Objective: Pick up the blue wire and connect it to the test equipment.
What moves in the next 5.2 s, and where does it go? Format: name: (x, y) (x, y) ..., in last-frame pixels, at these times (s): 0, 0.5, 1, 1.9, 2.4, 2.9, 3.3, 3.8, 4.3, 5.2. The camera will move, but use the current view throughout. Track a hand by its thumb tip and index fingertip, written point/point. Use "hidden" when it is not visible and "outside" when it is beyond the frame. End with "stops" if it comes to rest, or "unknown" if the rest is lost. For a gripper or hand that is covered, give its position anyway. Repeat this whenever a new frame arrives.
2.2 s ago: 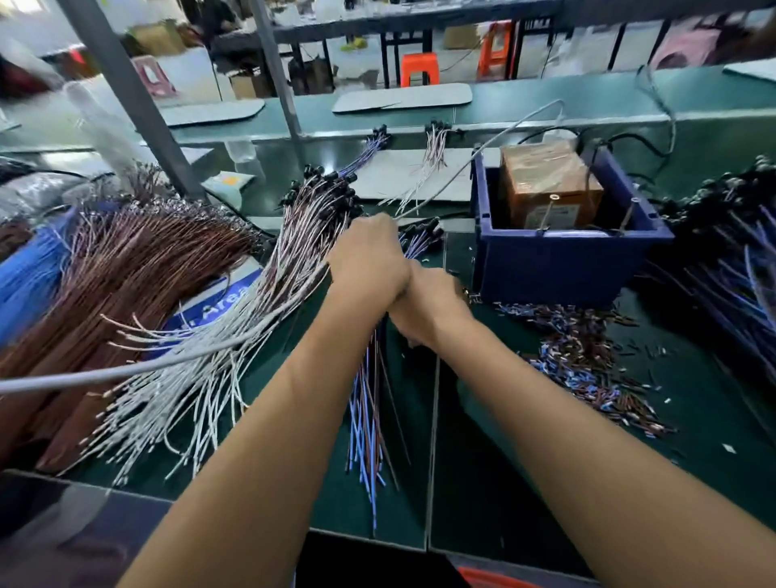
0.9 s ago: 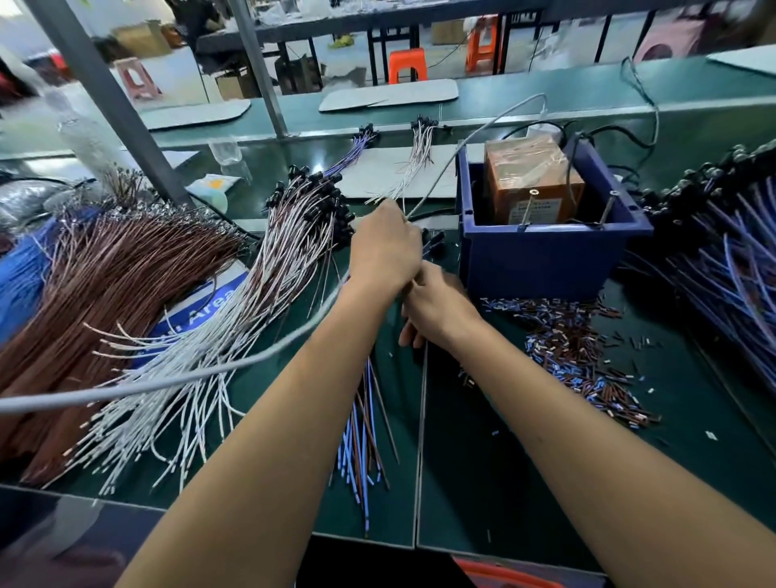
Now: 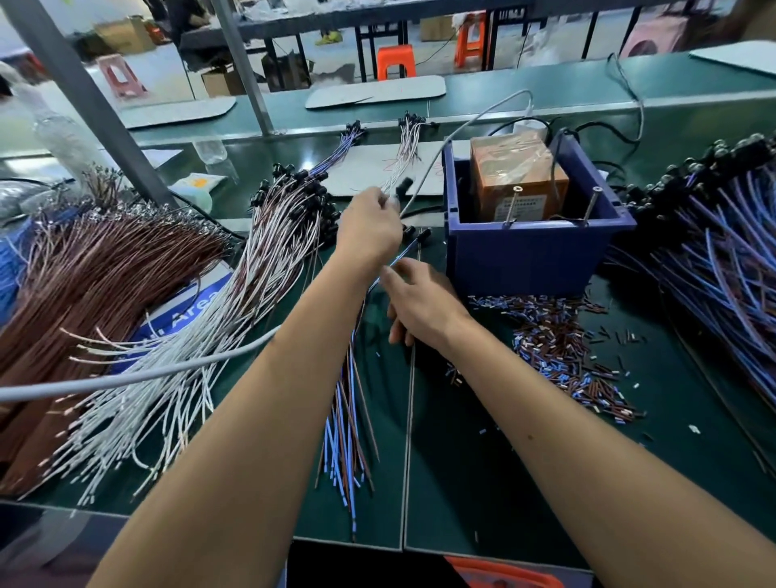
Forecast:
blue and brown wire with black lamp: (395, 200) (412, 188) (591, 200) (541, 286) (548, 285) (519, 270) (536, 270) (491, 260) (446, 270) (441, 271)
right hand: (381, 265)/(383, 287) (434, 228)/(417, 248) (550, 266)/(563, 289) (576, 261)/(574, 275) (580, 257)/(581, 275) (615, 240)/(614, 256) (558, 260)/(552, 264) (593, 233)/(595, 243) (622, 229)/(608, 229) (616, 229)/(601, 225)

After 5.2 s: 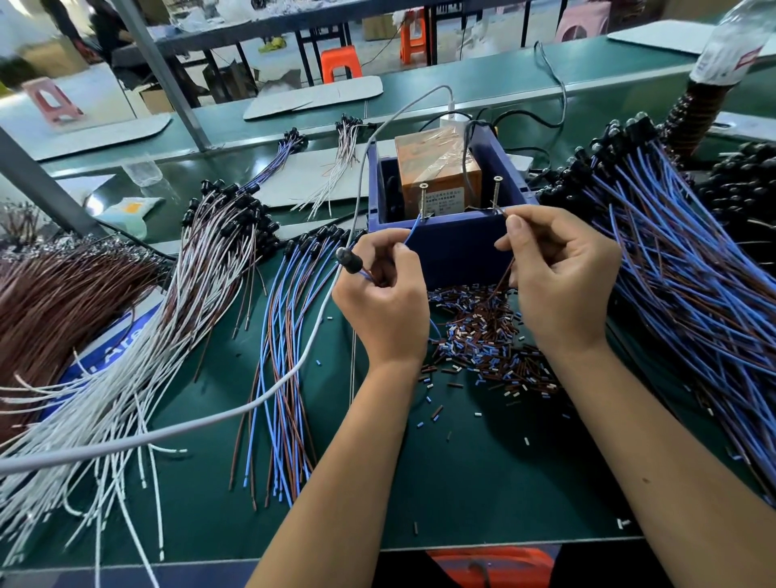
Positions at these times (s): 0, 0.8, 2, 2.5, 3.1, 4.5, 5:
blue and brown wire with black lamp: (365, 274) (368, 274) (381, 263) (395, 251) (397, 257) (357, 259) outside
left hand: (396, 253)/(407, 244) (397, 249)/(409, 231) (405, 237)/(411, 233) (405, 223)/(409, 238) (403, 224)/(406, 234) (343, 101)/(338, 109) unknown
right hand: (520, 215)/(508, 213) (521, 214)/(507, 212) (513, 200)/(503, 207) (513, 198)/(508, 211) (511, 200)/(505, 213) (453, 163)/(454, 178) outside/(238, 24)

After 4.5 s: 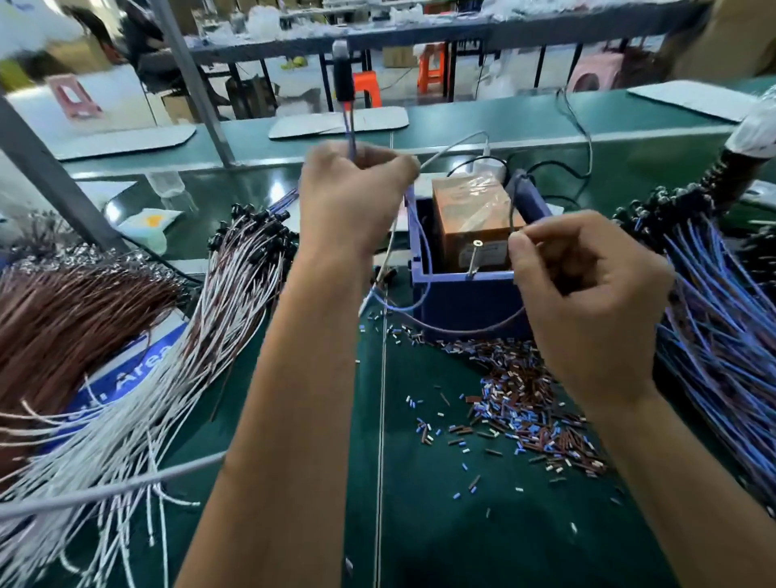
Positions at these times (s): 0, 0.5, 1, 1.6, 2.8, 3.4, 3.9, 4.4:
blue and brown wire with black lamp: (406, 315) outside (301, 118) (267, 176) hidden hidden hidden hidden
blue and brown wire with black lamp: hidden hidden hidden hidden hidden (361, 271) (360, 291) (480, 336)
right hand: (521, 231)/(520, 245) (299, 10)/(303, 67) (301, 88)/(292, 99) (286, 151)/(282, 150) (351, 320)/(359, 321) (374, 324)/(381, 341) (368, 295)/(351, 329) (521, 312)/(516, 324)

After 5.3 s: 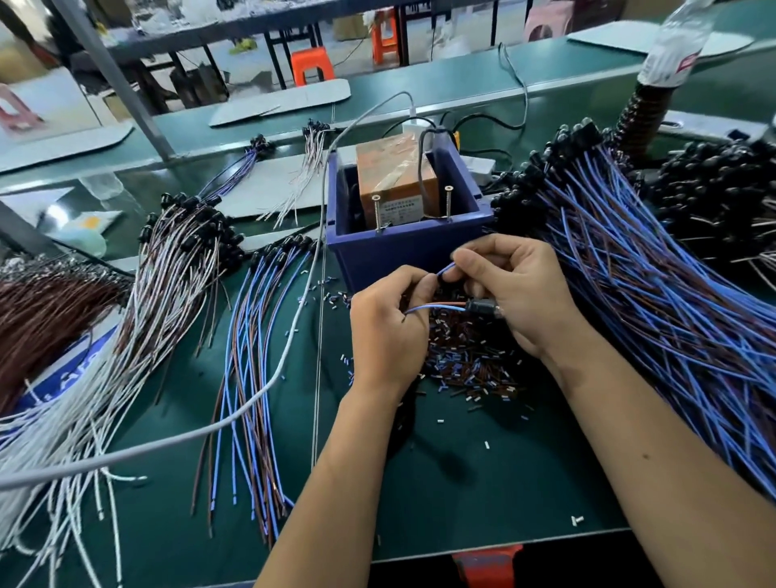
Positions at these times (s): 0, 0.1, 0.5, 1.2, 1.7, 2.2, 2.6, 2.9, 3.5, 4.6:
blue and brown wire with black lamp: (434, 308) (437, 309) (413, 305) (376, 303) (357, 306) (350, 314) (490, 196) (673, 79) (640, 161) hidden
left hand: (426, 273)/(435, 287) (428, 276)/(437, 291) (406, 275)/(419, 292) (361, 256)/(369, 254) (358, 260)/(366, 240) (354, 261)/(361, 244) (526, 201)/(545, 204) (682, 101)/(701, 130) (645, 123)/(628, 140) (268, 282)/(271, 292)
right hand: (456, 255)/(455, 259) (458, 252)/(459, 261) (489, 227)/(491, 248) (463, 239)/(460, 251) (470, 230)/(461, 234) (472, 231)/(463, 233) (581, 207)/(570, 207) outside (724, 269)/(732, 276) (295, 324)/(301, 327)

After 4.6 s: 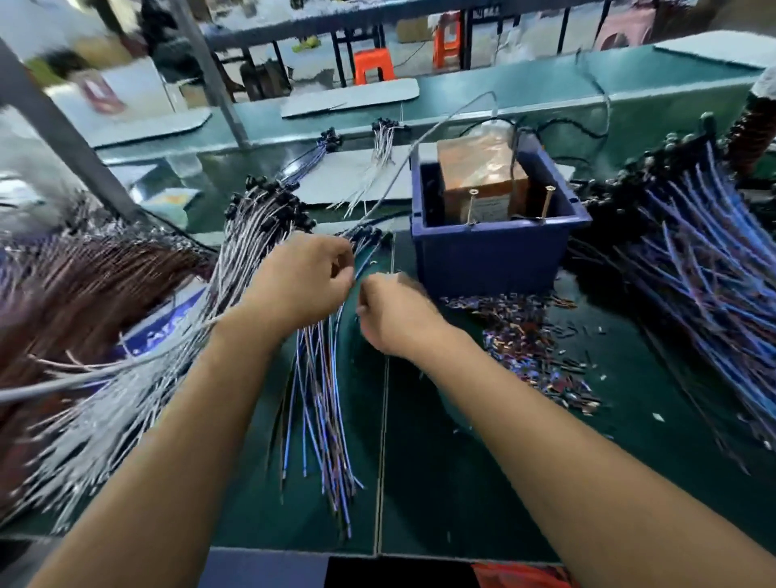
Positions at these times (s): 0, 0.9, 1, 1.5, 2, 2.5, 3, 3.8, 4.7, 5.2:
blue and brown wire with black lamp: hidden (348, 270) (353, 253) (494, 285) (537, 306) (503, 294) (512, 278) (413, 279) (460, 247) outside
left hand: (347, 268)/(349, 277) (321, 172)/(331, 175) (302, 143)/(312, 147) (478, 192)/(479, 212) (528, 273)/(519, 285) (502, 271)/(491, 301) (521, 263)/(525, 278) (442, 241)/(451, 250) (508, 219)/(518, 233) outside
right hand: (366, 312)/(372, 315) (338, 263)/(327, 310) (356, 271)/(346, 298) (527, 279)/(528, 287) (539, 267)/(534, 291) (571, 249)/(571, 273) (527, 267)/(528, 268) (566, 225)/(551, 239) (619, 220)/(602, 238) outside

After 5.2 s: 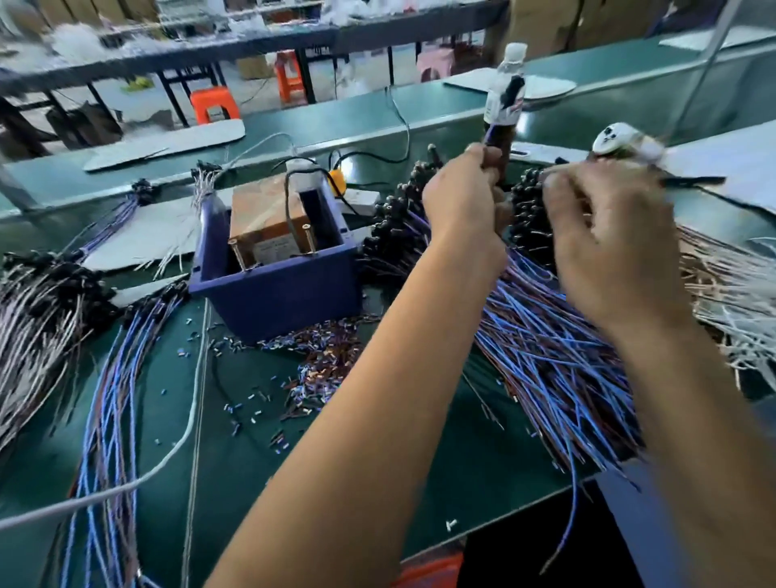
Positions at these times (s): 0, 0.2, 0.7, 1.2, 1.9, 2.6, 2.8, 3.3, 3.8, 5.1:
blue and brown wire with black lamp: (490, 136) (523, 191) (498, 255) hidden hidden hidden hidden hidden hidden hidden
blue and brown wire with black lamp: hidden hidden hidden hidden hidden (144, 360) (148, 362) (116, 355) (292, 295) (300, 331)
left hand: (481, 155)/(501, 159) (474, 128)/(490, 124) (458, 198)/(442, 217) (295, 349)/(282, 384) (148, 328)/(138, 322) (138, 291)/(140, 299) (126, 315)/(137, 312) (53, 218)/(34, 240) (213, 247)/(243, 268) (309, 328)/(311, 322)
right hand: (557, 175)/(550, 176) (560, 195)/(551, 195) (529, 282)/(546, 290) (305, 355)/(303, 353) (171, 367)/(191, 354) (130, 354)/(163, 377) (121, 364)/(164, 378) (115, 361)/(107, 398) (337, 278)/(344, 293) (343, 293)/(349, 295)

